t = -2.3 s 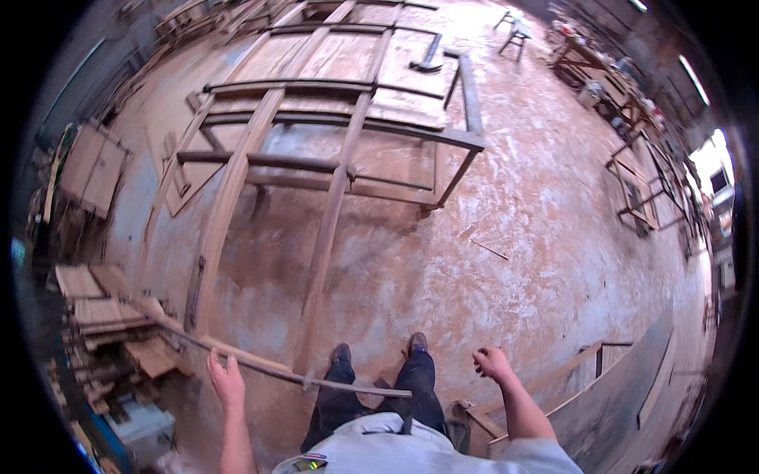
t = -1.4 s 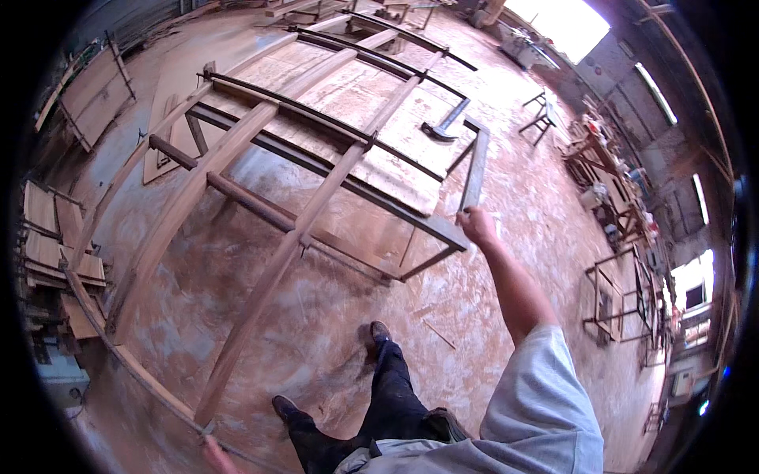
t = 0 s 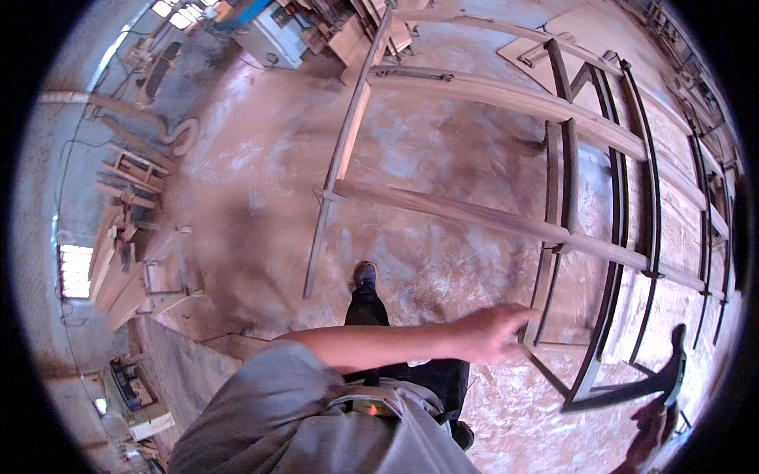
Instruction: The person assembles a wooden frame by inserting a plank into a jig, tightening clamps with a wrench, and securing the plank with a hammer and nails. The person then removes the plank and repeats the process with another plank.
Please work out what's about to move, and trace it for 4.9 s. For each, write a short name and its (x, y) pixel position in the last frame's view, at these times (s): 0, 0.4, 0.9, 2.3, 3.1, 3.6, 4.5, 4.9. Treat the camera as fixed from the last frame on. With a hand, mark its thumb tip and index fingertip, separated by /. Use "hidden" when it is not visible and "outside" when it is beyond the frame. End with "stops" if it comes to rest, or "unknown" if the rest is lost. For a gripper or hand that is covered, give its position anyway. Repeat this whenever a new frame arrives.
claw hammer: (671, 385) (476, 251) (394, 263) (362, 267) (369, 268) (363, 266) (321, 158) (335, 66)
long metal bar clamp: (345, 128) (345, 128) (345, 128) (357, 123) (358, 121) (359, 122) (390, 101) (390, 101)
left hand: (514, 351)/(530, 309) (422, 304)/(435, 278) (326, 213)/(330, 200) (345, 222)/(348, 206) (345, 222)/(346, 206) (345, 224)/(346, 208) (321, 101)/(324, 105) (358, 15)/(362, 26)
right hand: (661, 405)/(659, 397) (424, 317)/(462, 278) (375, 279)/(382, 284) (349, 271)/(353, 283) (352, 273)/(355, 284) (349, 271)/(349, 283) (302, 168)/(310, 177) (323, 74)/(338, 80)

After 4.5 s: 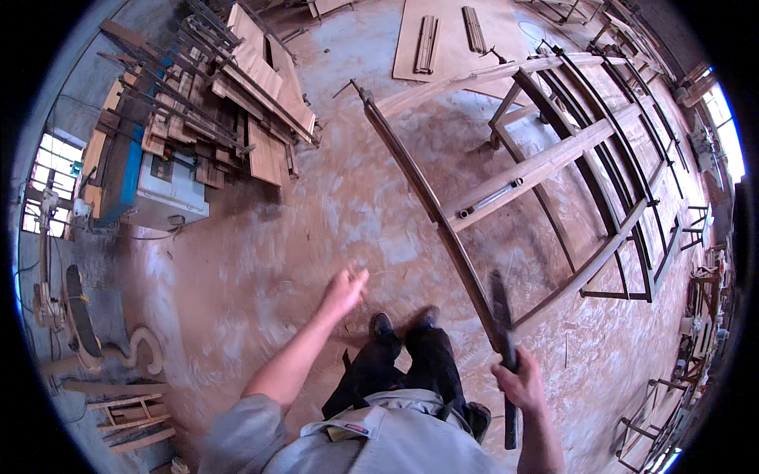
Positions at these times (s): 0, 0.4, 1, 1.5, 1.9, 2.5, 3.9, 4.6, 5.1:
claw hammer: (508, 346) (390, 209) (369, 88) (359, 82) (363, 102) (403, 187) (469, 386) (493, 398) (488, 396)
long metal bar clamp: (444, 228) (444, 228) (417, 235) (410, 237) (408, 241) (409, 240) (401, 198) (402, 213) (406, 209)
left hand: (366, 275)/(359, 271) (323, 134)/(323, 144) (357, 104)/(366, 123) (358, 106)/(370, 122) (357, 105)/(365, 123) (351, 97)/(356, 112) (475, 330)/(481, 310) (470, 333)/(470, 315) (468, 330)/(470, 311)
right hand: (495, 365)/(503, 364) (399, 261)/(415, 254) (357, 148)/(370, 156) (334, 135)/(350, 146) (334, 152)/(350, 165) (368, 240)/(389, 242) (418, 381)/(427, 381) (445, 401)/(443, 394) (440, 399)/(439, 394)

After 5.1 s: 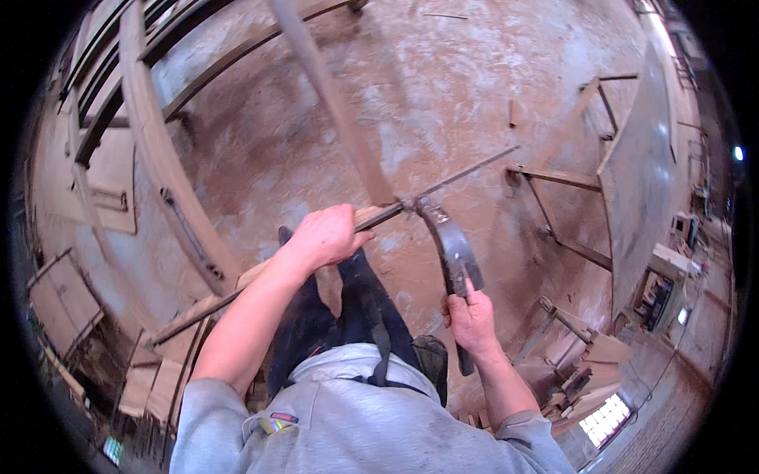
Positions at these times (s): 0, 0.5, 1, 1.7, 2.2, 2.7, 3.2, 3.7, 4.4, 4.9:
claw hammer: (458, 278) (622, 234) (605, 218) (602, 226) stops
long metal bar clamp: (237, 294) (362, 218) (242, 296) (273, 276) (233, 302) (253, 292) (252, 294) (236, 300) (244, 295) (256, 288)
left hand: (368, 238)/(345, 226) (367, 236)/(343, 220) (373, 241)/(347, 224) (372, 216)/(361, 196) (143, 345)/(146, 351) (159, 332)/(169, 333) (158, 330)/(160, 324) (132, 332)/(143, 337) (140, 349)/(145, 348) (156, 357)/(157, 343)
right hand: (453, 295)/(446, 294) (582, 253)/(581, 261) (590, 224)/(596, 231) (402, 182)/(378, 179) (418, 175)/(388, 187) (429, 175)/(399, 187) (430, 176)/(404, 185) (435, 174)/(409, 182) (418, 183)/(402, 193) (409, 186)/(395, 191)

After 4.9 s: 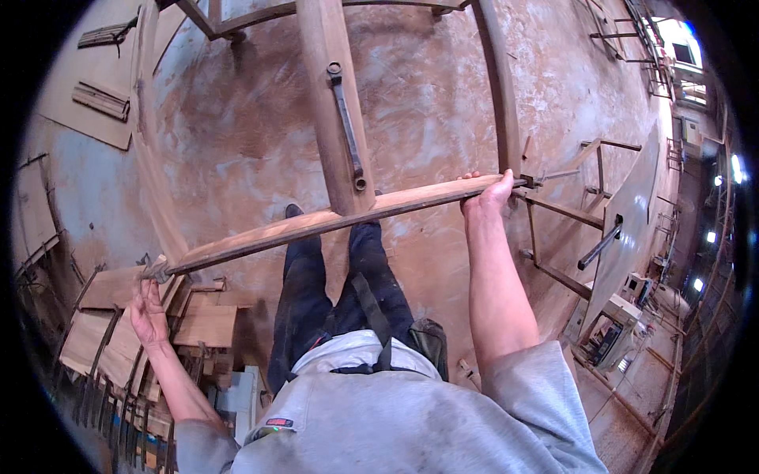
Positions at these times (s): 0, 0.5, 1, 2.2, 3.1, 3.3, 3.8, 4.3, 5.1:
metal ring wrench: (347, 126) (347, 126) (347, 126) (347, 126) (347, 126) (347, 126) (347, 126) (347, 126) (381, 128)
long metal bar clamp: (350, 222) (373, 218) (351, 220) (350, 225) (351, 221) (351, 222) (358, 218) (348, 219) (261, 257)
left hand: (136, 293)/(138, 274) (143, 280)/(146, 276) (154, 276)/(154, 267) (149, 253)/(166, 266) (160, 255)/(165, 255) (162, 247)/(165, 258) (149, 232)/(156, 249) (140, 237)/(149, 243) (173, 264)/(174, 259)
right hand: (511, 174)/(487, 175) (508, 172)/(483, 174) (513, 173)/(488, 175) (519, 175)/(493, 177) (518, 171)/(495, 169) (516, 170)/(494, 171) (524, 168)/(497, 170) (513, 165)/(490, 182) (404, 158)/(408, 150)

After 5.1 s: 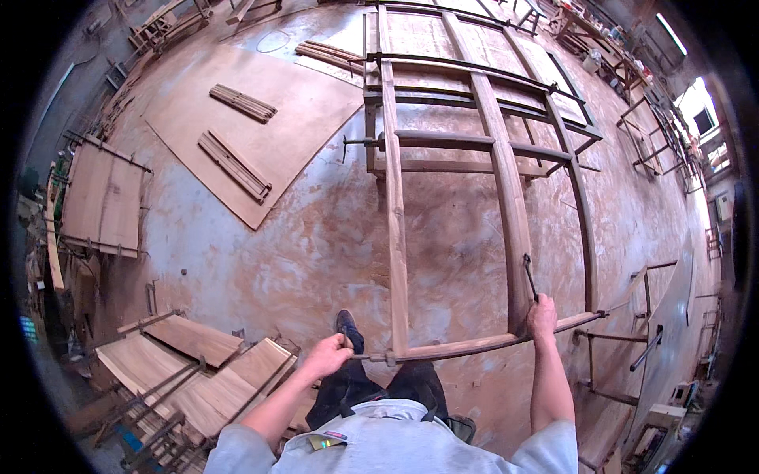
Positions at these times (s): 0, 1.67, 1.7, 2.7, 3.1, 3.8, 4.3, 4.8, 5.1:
metal ring wrench: (533, 284) (357, 196) (357, 191) (318, 174) (318, 172) (319, 112) (310, 147) (320, 157) (334, 122)
long metal bar clamp: (498, 347) (507, 294) stops
metal bar clamp with T-handle: (362, 142) (362, 142) (362, 142) (362, 142) (362, 142) (362, 129) (364, 143) (363, 155) (355, 165)
left hand: (350, 353)/(348, 349) (352, 126)/(356, 126) (355, 123)/(361, 121) (398, 134)/(394, 139) (420, 149)/(409, 155) (342, 131)/(334, 140) (365, 133)/(369, 140) (426, 156)/(411, 154) (418, 164)/(404, 161)
right hand: (535, 302)/(536, 297) (368, 196)/(365, 190) (369, 192)/(369, 187) (321, 174)/(314, 173) (324, 176)/(318, 173) (302, 98)/(309, 99) (304, 142)/(303, 142) (320, 156)/(320, 160) (340, 135)/(336, 134)

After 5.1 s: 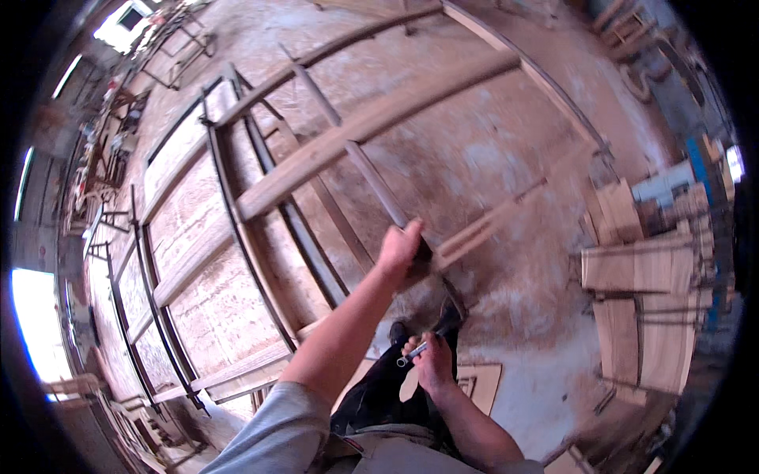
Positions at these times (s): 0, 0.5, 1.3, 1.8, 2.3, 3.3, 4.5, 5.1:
metal ring wrench: (417, 351) (433, 349) (503, 308) (475, 309) (435, 336) (471, 332) (450, 343) (438, 346)
metal bar clamp with T-handle: (452, 294) (456, 295) (457, 299) (458, 319) (456, 309) (452, 289) (460, 287) (449, 291)
left hand: (421, 221)/(419, 242) (429, 223)/(424, 242) (423, 226)/(420, 248) (419, 230)/(418, 249) (419, 226)/(417, 249) (419, 223)/(414, 246) (401, 225)/(401, 236) (413, 224)/(417, 249)
right hand: (428, 333)/(425, 339) (436, 335)/(431, 340) (517, 292)/(517, 302) (475, 271)/(474, 276) (419, 321)/(409, 340) (474, 343)/(470, 334) (444, 363)/(432, 348) (423, 359)/(418, 357)

